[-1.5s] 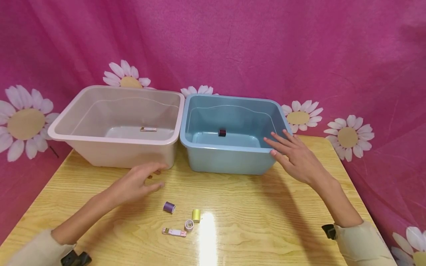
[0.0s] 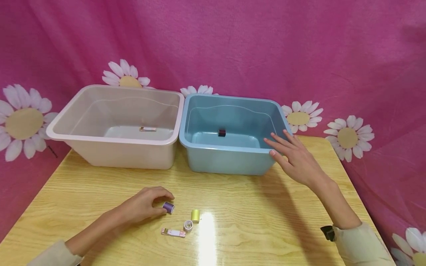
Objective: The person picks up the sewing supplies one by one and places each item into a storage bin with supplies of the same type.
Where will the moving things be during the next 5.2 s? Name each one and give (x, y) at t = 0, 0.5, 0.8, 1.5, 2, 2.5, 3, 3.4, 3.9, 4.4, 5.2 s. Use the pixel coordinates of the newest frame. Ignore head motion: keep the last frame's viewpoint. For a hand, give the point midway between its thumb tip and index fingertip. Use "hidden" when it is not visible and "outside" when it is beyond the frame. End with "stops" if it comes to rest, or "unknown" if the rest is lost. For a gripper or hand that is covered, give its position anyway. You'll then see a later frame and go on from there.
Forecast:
purple thread spool: (168, 208) (169, 208) (168, 207) (169, 207) (168, 207) (171, 202) (177, 193) (185, 179) (198, 152) (213, 135) (232, 125)
left hand: (175, 202) (175, 203) (175, 204) (174, 203) (174, 203) (177, 199) (182, 191) (188, 178) (200, 152) (214, 136) (233, 127)

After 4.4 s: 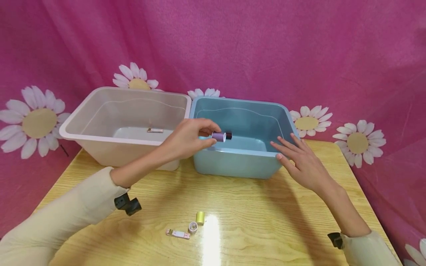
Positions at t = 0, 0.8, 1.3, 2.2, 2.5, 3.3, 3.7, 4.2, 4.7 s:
purple thread spool: (219, 137) (239, 128) (247, 127) (249, 127) (249, 127) (246, 126) (245, 128) (245, 132) (242, 135)
left hand: (220, 138) (239, 129) (246, 127) (248, 127) (248, 127) (246, 126) (245, 127) (244, 133) (240, 137)

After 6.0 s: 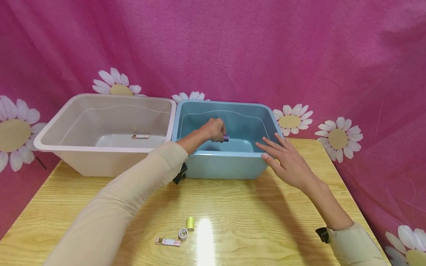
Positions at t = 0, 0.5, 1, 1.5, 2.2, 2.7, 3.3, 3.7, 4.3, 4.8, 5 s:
purple thread spool: (226, 137) (228, 143) (231, 149) stops
left hand: (226, 140) (226, 139) (230, 134) (236, 137) (231, 143) (227, 162) (206, 183) (197, 194) (196, 204) (197, 211) (198, 212)

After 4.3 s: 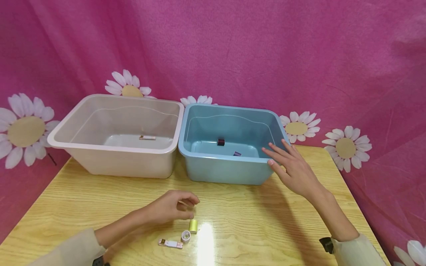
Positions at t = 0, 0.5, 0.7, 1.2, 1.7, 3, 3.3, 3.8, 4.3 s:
yellow thread spool: (193, 226) (193, 226) (193, 226) (194, 225) (194, 224) (196, 214) (198, 206) (202, 190) (208, 174)
left hand: (200, 206) (202, 214) (202, 215) (201, 218) (201, 220) (202, 211) (203, 203) (207, 188) (212, 172)

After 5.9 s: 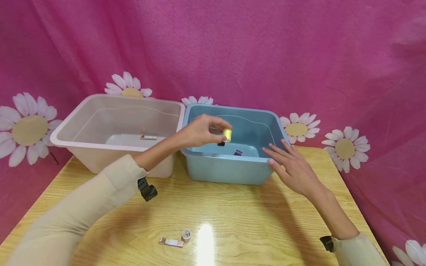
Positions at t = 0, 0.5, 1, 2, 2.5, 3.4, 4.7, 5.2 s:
yellow thread spool: (227, 134) (232, 133) (235, 133) (238, 135) (237, 134) (233, 138) (230, 142) (230, 142)
left hand: (230, 134) (235, 132) (238, 133) (241, 134) (240, 133) (237, 138) (234, 142) (234, 141)

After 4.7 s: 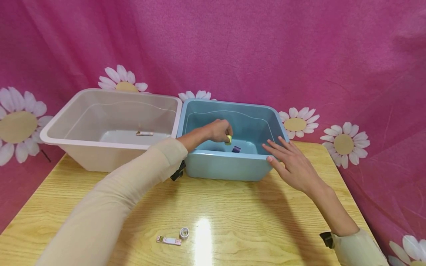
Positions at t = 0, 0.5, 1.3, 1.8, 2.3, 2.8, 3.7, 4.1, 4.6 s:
yellow thread spool: (228, 139) (229, 139) (228, 138) (228, 137) (228, 136) (228, 136) (224, 149) (224, 149) hidden
left hand: (232, 139) (233, 138) (232, 138) (231, 138) (231, 138) (232, 136) (239, 131) (240, 133) (234, 151)

